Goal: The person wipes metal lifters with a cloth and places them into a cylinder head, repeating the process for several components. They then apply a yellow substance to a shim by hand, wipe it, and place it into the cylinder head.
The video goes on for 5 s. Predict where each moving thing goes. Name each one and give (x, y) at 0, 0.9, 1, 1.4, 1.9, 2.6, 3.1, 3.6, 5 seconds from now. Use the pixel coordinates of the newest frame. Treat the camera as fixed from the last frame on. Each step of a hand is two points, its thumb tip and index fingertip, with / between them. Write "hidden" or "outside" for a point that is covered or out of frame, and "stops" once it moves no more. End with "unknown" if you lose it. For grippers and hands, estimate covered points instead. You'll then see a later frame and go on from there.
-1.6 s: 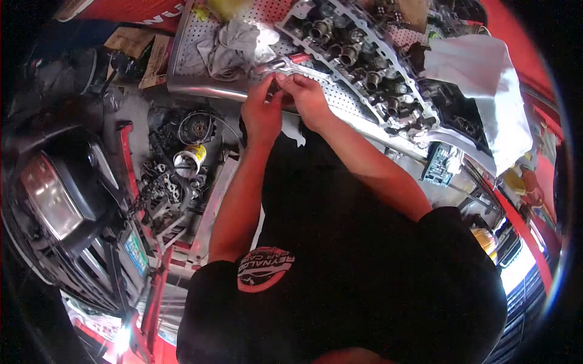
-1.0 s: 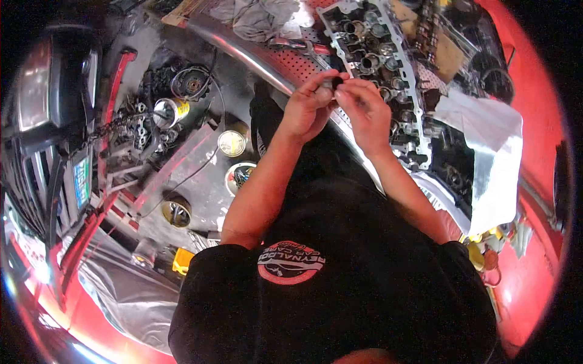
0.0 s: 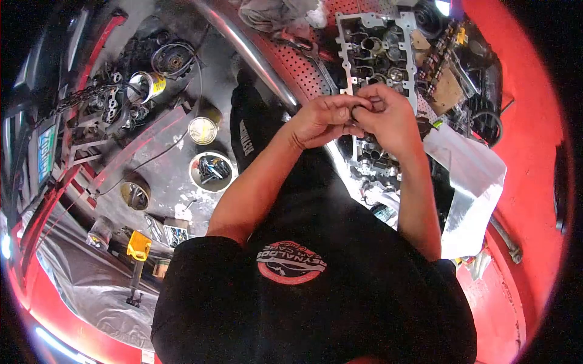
metal bucket lifter: (357, 113) (321, 22) (320, 15) hidden hidden (335, 89) (357, 72) hidden hidden
grey cloth rag: (278, 12) outside outside outside outside (279, 3) stops
aluminium cylinder head: (381, 84) (381, 84) (381, 84) (381, 84) (381, 84) (381, 84) (381, 84) (381, 102) (384, 101)
left hand: (347, 110)/(368, 105) outside outside (272, 3)/outside outside (330, 89)/(337, 72) (360, 80)/(355, 65) (362, 83)/(361, 72) (359, 73)/(358, 62)
right hand: (361, 112)/(358, 97) (328, 16)/(312, 14) (325, 5)/(309, 9) outside outside (349, 73)/(331, 75) (441, 83)/(437, 83) (433, 61)/(414, 61) (420, 63)/(407, 63)

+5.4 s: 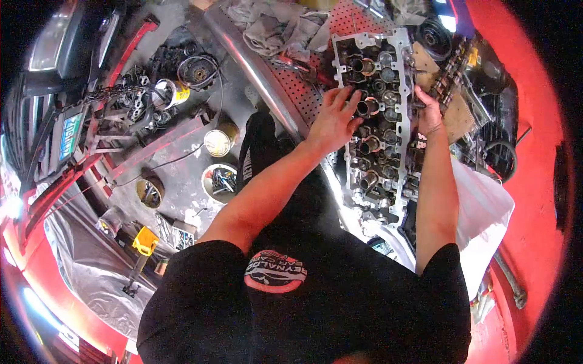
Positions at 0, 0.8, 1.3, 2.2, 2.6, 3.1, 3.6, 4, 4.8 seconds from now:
aluminium cylinder head: (376, 127) (384, 116) (400, 155) stops
metal bucket lifter: hidden hidden hidden hidden (472, 91) (406, 284) (376, 99) (382, 87) (348, 120)
strip of yellow tape: hidden hidden hidden hidden (464, 80) (412, 289) (386, 106) (389, 93) (352, 121)
right hand: (417, 87)/(407, 86) (418, 87)/(403, 90) (460, 112)/(453, 111) (457, 29)/(464, 32) (448, 110)/(488, 78) (366, 270)/(443, 255) (330, 128)/(403, 44) (339, 107)/(413, 31) (318, 150)/(362, 98)

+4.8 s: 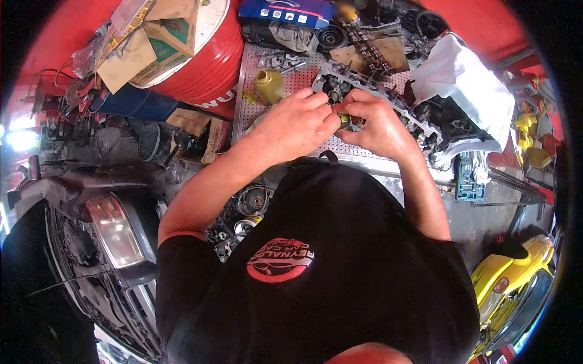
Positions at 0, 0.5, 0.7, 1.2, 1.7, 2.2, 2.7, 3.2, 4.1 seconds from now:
metal bucket lifter: (343, 119) (346, 129) (344, 130) (343, 135) (346, 134) (349, 135) (352, 136) (354, 136) (353, 143)
strip of yellow tape: (343, 118) (347, 128) (349, 129) (346, 134) (352, 134) (352, 132) (354, 132) (356, 133) hidden
left hand: (321, 132)/(325, 125) (326, 143)/(328, 136) (329, 138)/(328, 132) (325, 142)/(331, 136) (328, 137)/(331, 128) (334, 142)/(338, 135) (335, 145)/(335, 139) (336, 146)/(340, 139) (341, 151)/(342, 145)
right hand: (347, 134)/(339, 112) (349, 145)/(341, 124) (348, 144)/(340, 124) (348, 148)/(341, 127) (350, 149)/(345, 130) (352, 148)/(342, 128) (352, 149)/(347, 133) (357, 150)/(350, 134) (357, 159)/(347, 141)

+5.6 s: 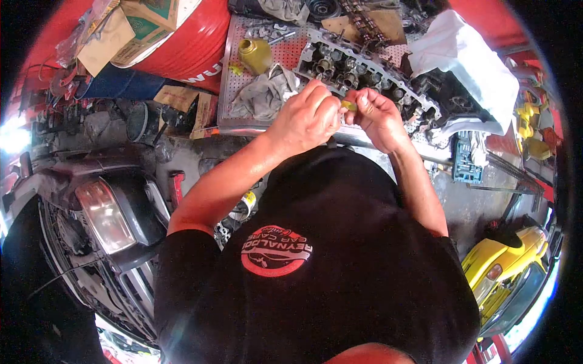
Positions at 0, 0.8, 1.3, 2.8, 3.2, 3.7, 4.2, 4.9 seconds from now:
metal bucket lifter: (353, 107) (349, 101) (354, 100) (364, 109) (358, 108) (360, 95) (339, 100) (321, 96)
strip of yellow tape: (347, 106) (337, 111) (340, 112) (335, 115) (342, 112) (348, 113) (339, 120) (326, 117)
left hand: (334, 111)/(332, 108) (332, 116)/(333, 105) (343, 121)/(341, 101) (317, 101)/(323, 101) (330, 109)/(331, 112) (290, 99)/(291, 99) (333, 97)/(333, 92) (308, 103)/(304, 83)
right hand: (361, 95)/(352, 101) (359, 101)/(351, 101) (351, 113)/(352, 102) (361, 124)/(371, 121) (352, 125)/(359, 118) (371, 104)/(360, 97) (353, 102)/(337, 100) (334, 96)/(319, 92)

